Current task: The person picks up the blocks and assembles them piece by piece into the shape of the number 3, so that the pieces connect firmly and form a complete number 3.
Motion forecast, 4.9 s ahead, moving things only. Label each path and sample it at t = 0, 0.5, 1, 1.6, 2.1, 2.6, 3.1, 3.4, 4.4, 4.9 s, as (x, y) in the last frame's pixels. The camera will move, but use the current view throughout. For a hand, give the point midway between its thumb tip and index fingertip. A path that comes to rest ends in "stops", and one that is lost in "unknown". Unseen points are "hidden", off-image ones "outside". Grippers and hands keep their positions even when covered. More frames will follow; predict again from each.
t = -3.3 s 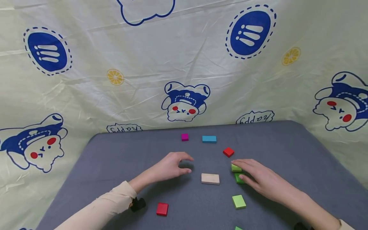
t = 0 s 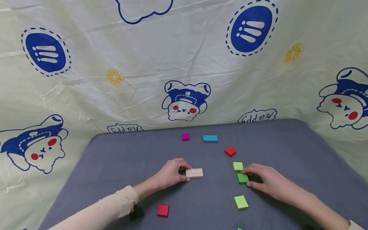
green square block: (243, 178) (235, 175) (222, 172) (211, 172) (207, 172) stops
lime green square block: (238, 166) (238, 166) (238, 166) (238, 166) (238, 166) (238, 166) (238, 166) (238, 166) (232, 166) (222, 165)
right hand: (248, 177) (241, 176) (229, 172) (218, 171) (215, 172) (214, 173) (229, 166) (237, 165) (239, 167) (229, 166)

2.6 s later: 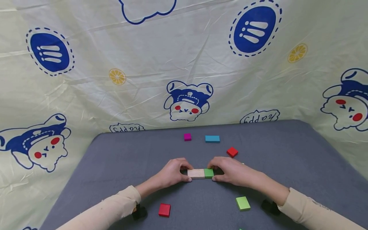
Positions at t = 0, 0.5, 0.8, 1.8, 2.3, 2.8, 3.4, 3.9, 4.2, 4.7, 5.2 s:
lime green square block: (239, 167) (239, 167) (239, 167) (235, 167) (224, 166) (216, 164) (210, 162) (209, 163) stops
right hand: (216, 173) (231, 167) (239, 166) (241, 168) (231, 166) (222, 164) (217, 162) stops

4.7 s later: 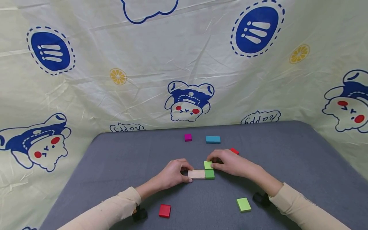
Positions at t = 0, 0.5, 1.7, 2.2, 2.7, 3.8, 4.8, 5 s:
lime green square block: (244, 204) (244, 204) (244, 204) (244, 204) (244, 204) (243, 204) (220, 188) (218, 186)
right hand: (215, 163) (215, 164) (225, 169) (234, 181) (245, 195) (247, 205) (226, 189) (225, 187)

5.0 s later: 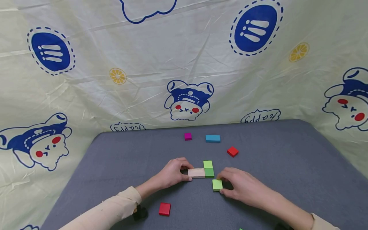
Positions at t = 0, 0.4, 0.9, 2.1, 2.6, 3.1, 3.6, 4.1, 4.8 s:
lime green square block: (217, 185) (214, 184) (212, 183) stops
right hand: (224, 186) (220, 184) (218, 184) (218, 183) (217, 183) (217, 182) (219, 180) (220, 175) (217, 171)

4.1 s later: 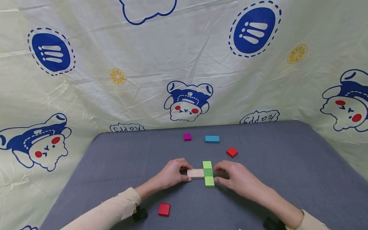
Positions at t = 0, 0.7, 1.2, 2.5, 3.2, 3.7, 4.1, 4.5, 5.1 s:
green square block: (241, 229) (241, 229) (241, 229) (241, 229) outside (239, 228) (229, 215) (222, 204) (213, 197)
right hand: (219, 176) (216, 171) (219, 176) (244, 224) outside (243, 229) (234, 216) (225, 204) (219, 197)

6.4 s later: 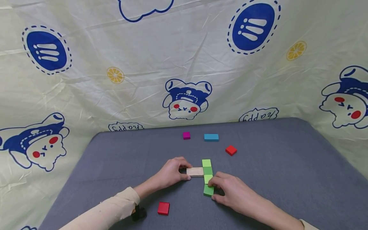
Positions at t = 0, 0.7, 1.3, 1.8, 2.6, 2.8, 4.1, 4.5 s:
right hand: (216, 193) (216, 193) (216, 192) (216, 181) (212, 172) stops

